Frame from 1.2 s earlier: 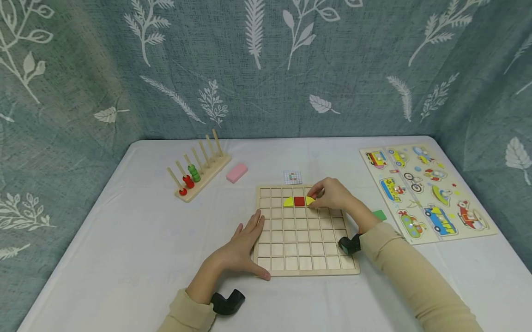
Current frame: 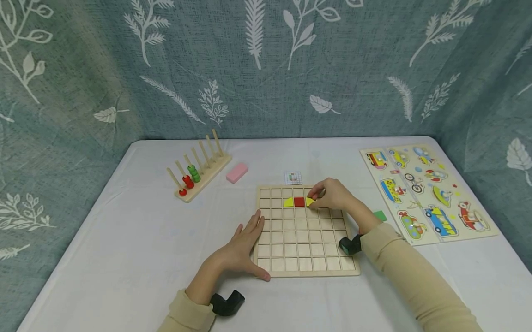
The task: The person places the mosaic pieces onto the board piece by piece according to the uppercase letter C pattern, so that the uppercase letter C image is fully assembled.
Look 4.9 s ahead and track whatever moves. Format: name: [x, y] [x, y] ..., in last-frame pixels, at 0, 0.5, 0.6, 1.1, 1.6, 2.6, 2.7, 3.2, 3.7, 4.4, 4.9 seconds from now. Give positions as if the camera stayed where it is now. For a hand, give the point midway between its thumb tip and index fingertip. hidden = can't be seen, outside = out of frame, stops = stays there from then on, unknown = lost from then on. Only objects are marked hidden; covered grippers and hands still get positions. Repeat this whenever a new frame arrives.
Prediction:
right hand: [297, 202] [299, 201] [300, 200] [308, 198] [319, 197] [341, 204] [343, 205] [353, 209] [359, 213] [362, 215] [364, 215]

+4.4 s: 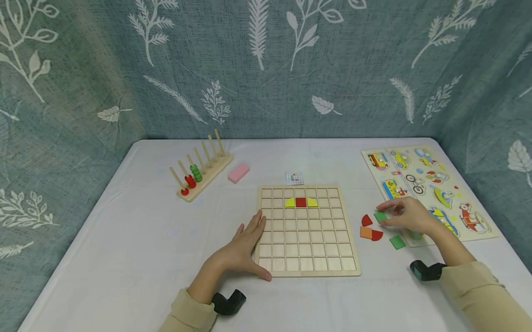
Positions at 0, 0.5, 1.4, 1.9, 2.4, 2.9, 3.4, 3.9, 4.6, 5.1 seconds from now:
green square mosaic piece: [381, 217] [381, 218] [381, 217] [380, 217] [373, 215] [363, 215] [355, 215] [345, 214] [334, 213] [324, 211]
right hand: [364, 216] [366, 215] [366, 216] [366, 215] [359, 214] [349, 213] [342, 213] [334, 212] [321, 211] [311, 209]

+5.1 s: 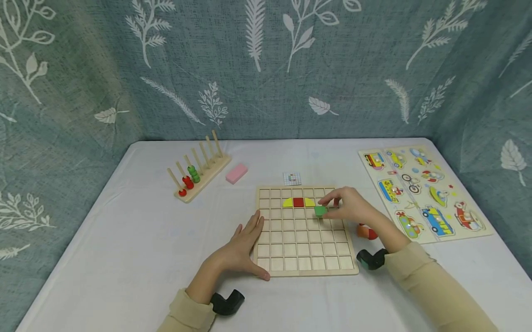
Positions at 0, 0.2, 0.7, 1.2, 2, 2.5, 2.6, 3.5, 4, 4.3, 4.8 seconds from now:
green square mosaic piece: [321, 210] [318, 210] [308, 209] [301, 210] [295, 211] [291, 212] stops
right hand: [308, 209] [306, 209] [297, 208] [291, 209] [284, 210] [281, 212] stops

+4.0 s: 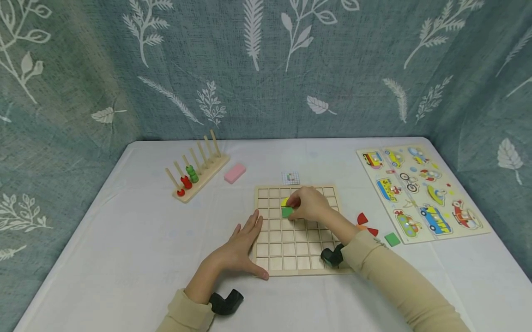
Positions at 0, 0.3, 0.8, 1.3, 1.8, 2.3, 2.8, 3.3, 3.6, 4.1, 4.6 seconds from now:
right hand: [277, 211] [276, 211] [277, 211] [277, 209] [280, 207] [288, 206] [299, 206] [311, 207] [319, 208] [332, 210] [347, 214]

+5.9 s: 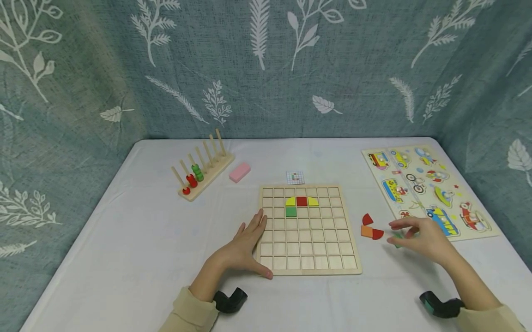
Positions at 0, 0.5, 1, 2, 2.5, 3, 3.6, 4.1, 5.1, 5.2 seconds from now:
green square mosaic piece: [397, 239] [397, 239] [398, 241] [396, 241] [395, 242] [396, 241] [392, 236] [385, 233] [355, 224] [354, 224]
right hand: [373, 231] [380, 235] [382, 238] [381, 241] [380, 241] [380, 240] [377, 235] [371, 231] [343, 222] [342, 222]

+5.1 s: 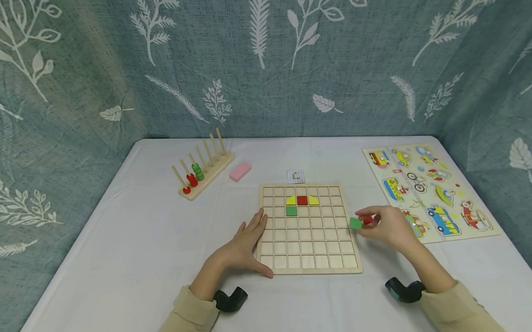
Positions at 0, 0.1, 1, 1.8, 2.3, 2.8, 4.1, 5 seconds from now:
green square mosaic piece: [356, 223] [355, 223] [334, 223] [317, 220] [307, 221] [299, 221] [292, 222] [291, 222]
right hand: [344, 222] [342, 221] [322, 222] [304, 221] [294, 221] [286, 221] [281, 221] [280, 221]

